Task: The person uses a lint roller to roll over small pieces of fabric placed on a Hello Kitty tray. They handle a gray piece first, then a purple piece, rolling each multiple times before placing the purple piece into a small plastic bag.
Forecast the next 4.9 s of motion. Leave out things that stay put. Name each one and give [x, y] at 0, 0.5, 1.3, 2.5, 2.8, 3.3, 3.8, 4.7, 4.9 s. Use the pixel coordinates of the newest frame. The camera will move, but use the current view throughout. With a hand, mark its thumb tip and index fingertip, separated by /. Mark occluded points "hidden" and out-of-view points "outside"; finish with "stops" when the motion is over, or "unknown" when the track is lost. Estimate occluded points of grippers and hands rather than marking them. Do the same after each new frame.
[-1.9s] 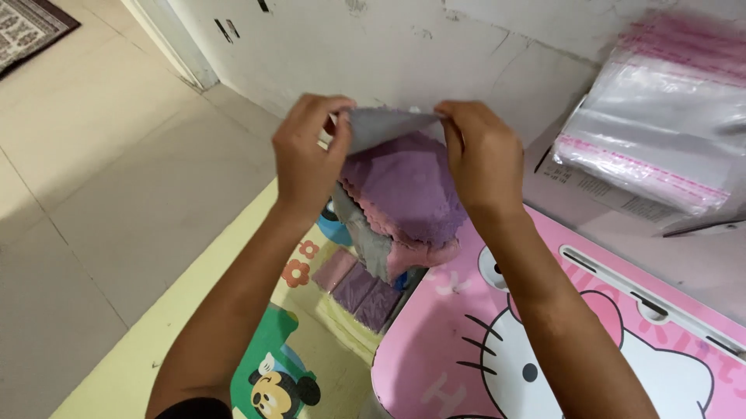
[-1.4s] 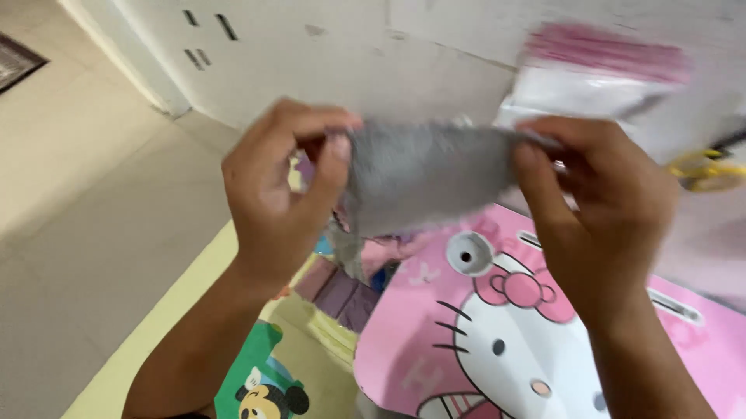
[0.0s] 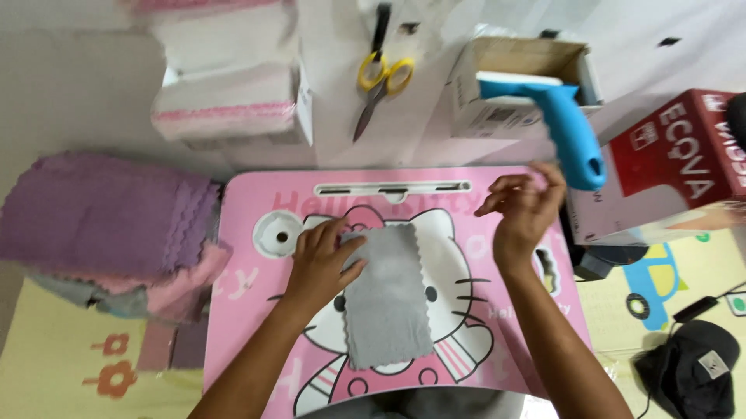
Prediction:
blue lint roller: [555, 111] [547, 110] [436, 348] [434, 352] [406, 299] [396, 285] [406, 347] [415, 354] [409, 357]
left hand: [362, 260]/[362, 240] [367, 257]/[366, 234] [373, 272]/[373, 238] [364, 256]/[362, 226] [353, 245]/[353, 221] [341, 245]/[349, 223] [360, 264]/[359, 234] [350, 252]/[352, 233] [351, 253]/[351, 232]
right hand: [535, 181]/[535, 166] [576, 117]/[553, 84] [447, 390]/[442, 368] [452, 398]/[444, 379] [425, 331]/[410, 320] [413, 315]/[399, 302] [419, 379]/[409, 361] [432, 391]/[423, 375] [426, 395]/[419, 383]

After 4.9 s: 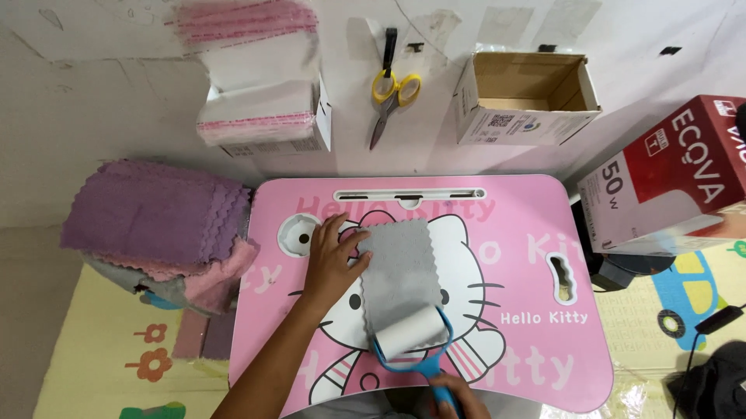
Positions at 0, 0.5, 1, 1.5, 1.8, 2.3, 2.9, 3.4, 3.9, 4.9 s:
blue lint roller: [422, 355] [379, 269] [425, 352] [374, 238] [410, 317] [439, 352] [436, 241] [457, 362] [392, 236] [434, 270]
left hand: [368, 253]/[368, 234] [333, 235]/[345, 220] [356, 247]/[357, 231] [326, 233]/[340, 217] [367, 261]/[371, 235] [394, 281]/[393, 243] [389, 268]/[387, 230] [388, 269]/[385, 229] [347, 236]/[354, 211] [378, 259]/[383, 231]
right hand: [438, 394]/[431, 383] [393, 298]/[382, 287] [441, 392]/[434, 378] [389, 266]/[378, 252] [424, 351]/[414, 342] [446, 398]/[441, 384] [440, 270]/[432, 258] [476, 402]/[467, 390] [409, 261]/[397, 250] [434, 297]/[430, 288]

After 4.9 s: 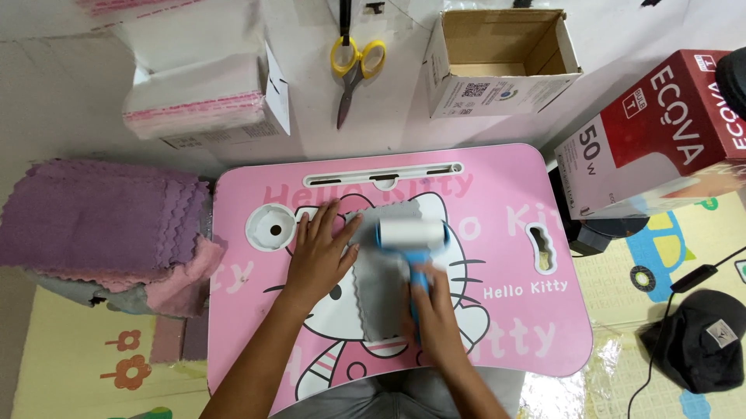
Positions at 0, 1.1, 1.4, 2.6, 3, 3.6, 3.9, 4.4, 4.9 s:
blue lint roller: [415, 253] [395, 275] [373, 233] [407, 225] [431, 324] [476, 250] [540, 116] [529, 72] [524, 81]
left hand: [357, 244]/[360, 216] [339, 233]/[344, 210] [327, 228]/[333, 200] [354, 245]/[358, 222] stops
right hand: [417, 281]/[412, 271] [413, 303]/[404, 297] [387, 260]/[378, 250] [410, 256]/[405, 243] [442, 361]/[435, 354] [487, 312]/[485, 286] [546, 193]/[549, 158] [548, 123]/[542, 66] [592, 68]/[531, 42]

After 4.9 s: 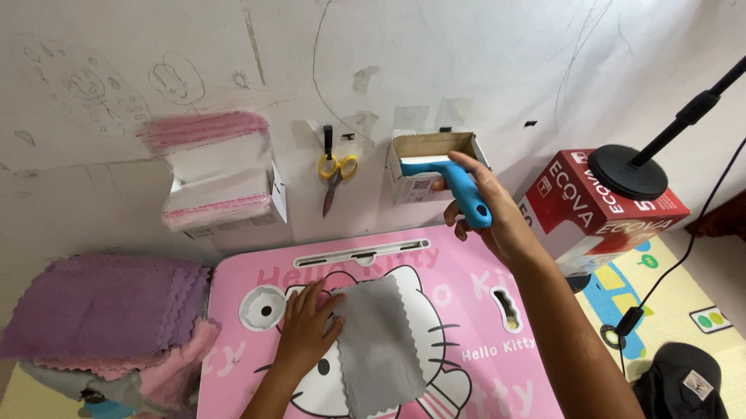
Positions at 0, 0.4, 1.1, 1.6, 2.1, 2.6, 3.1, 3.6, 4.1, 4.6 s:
gray and purple two-sided cloth: [380, 345] [380, 345] [377, 346] [374, 328] [369, 319] [373, 335] [374, 342] stops
left hand: [341, 317]/[343, 296] [341, 314]/[339, 291] [330, 299]/[328, 290] [328, 286]/[329, 281] [328, 276]/[330, 272] [339, 346]/[340, 344] [337, 372]/[341, 372] [341, 377]/[344, 376] stops
right hand: [481, 169]/[449, 154] [475, 225]/[471, 215] [393, 285]/[387, 274] [392, 272]/[387, 267] [397, 266]/[393, 257] [413, 337]/[409, 332] [416, 365]/[412, 356] stops

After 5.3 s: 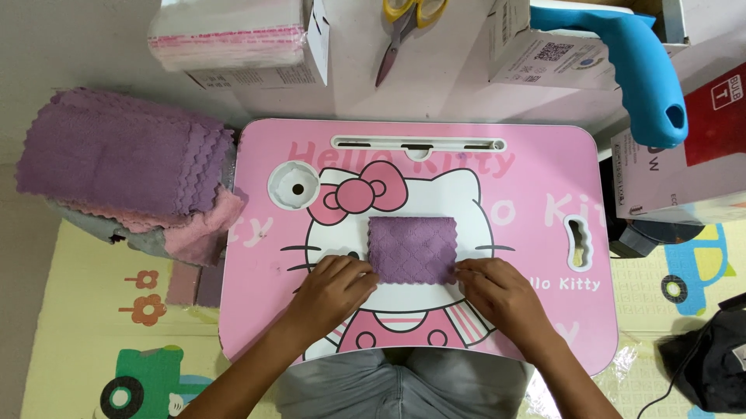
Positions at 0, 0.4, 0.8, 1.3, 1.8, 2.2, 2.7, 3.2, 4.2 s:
gray and purple two-sided cloth: [411, 249] [413, 248] [413, 247] [412, 230] stops
blue lint roller: [619, 43] [619, 43] [619, 43] [619, 43] [619, 43] [614, 42] [679, 87] [453, 305] [449, 265]
left hand: [370, 280]/[375, 279] [385, 281]/[396, 279] [383, 277]/[391, 272] [393, 250]/[384, 215] [390, 264]/[385, 201] [386, 259]/[390, 200] [386, 261]/[391, 202] [384, 258]/[390, 203] [385, 252]/[385, 201]
right hand: [461, 282]/[456, 275] [445, 273]/[437, 273] [438, 283]/[429, 282] [395, 288]/[384, 275] [658, 148]/[654, 98] [709, 35]/outside [708, 203]/[717, 129] [472, 356]/[464, 327] [459, 307]/[454, 284]

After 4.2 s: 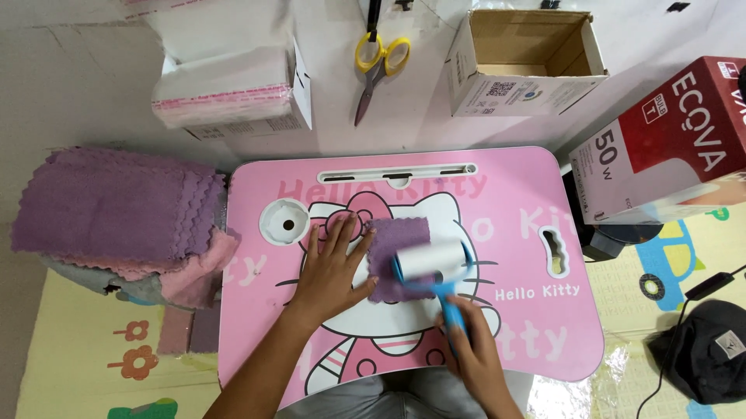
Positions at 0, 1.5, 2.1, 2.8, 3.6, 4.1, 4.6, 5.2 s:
blue lint roller: [439, 283] [433, 289] [417, 269] [421, 247] [462, 325] [500, 294] [508, 290] [501, 292]
left hand: [378, 277]/[373, 228] [372, 276]/[370, 226] [357, 261]/[359, 219] [377, 287]/[371, 229] [391, 269]/[404, 244] [401, 261]/[424, 254] [411, 232]/[432, 233] [344, 267]/[357, 251]
right hand: [453, 322]/[446, 300] [455, 323]/[442, 305] [437, 301]/[425, 286] [431, 285]/[425, 260] [491, 370]/[476, 346] [521, 337]/[512, 314] [525, 332]/[519, 310] [515, 334]/[508, 311]

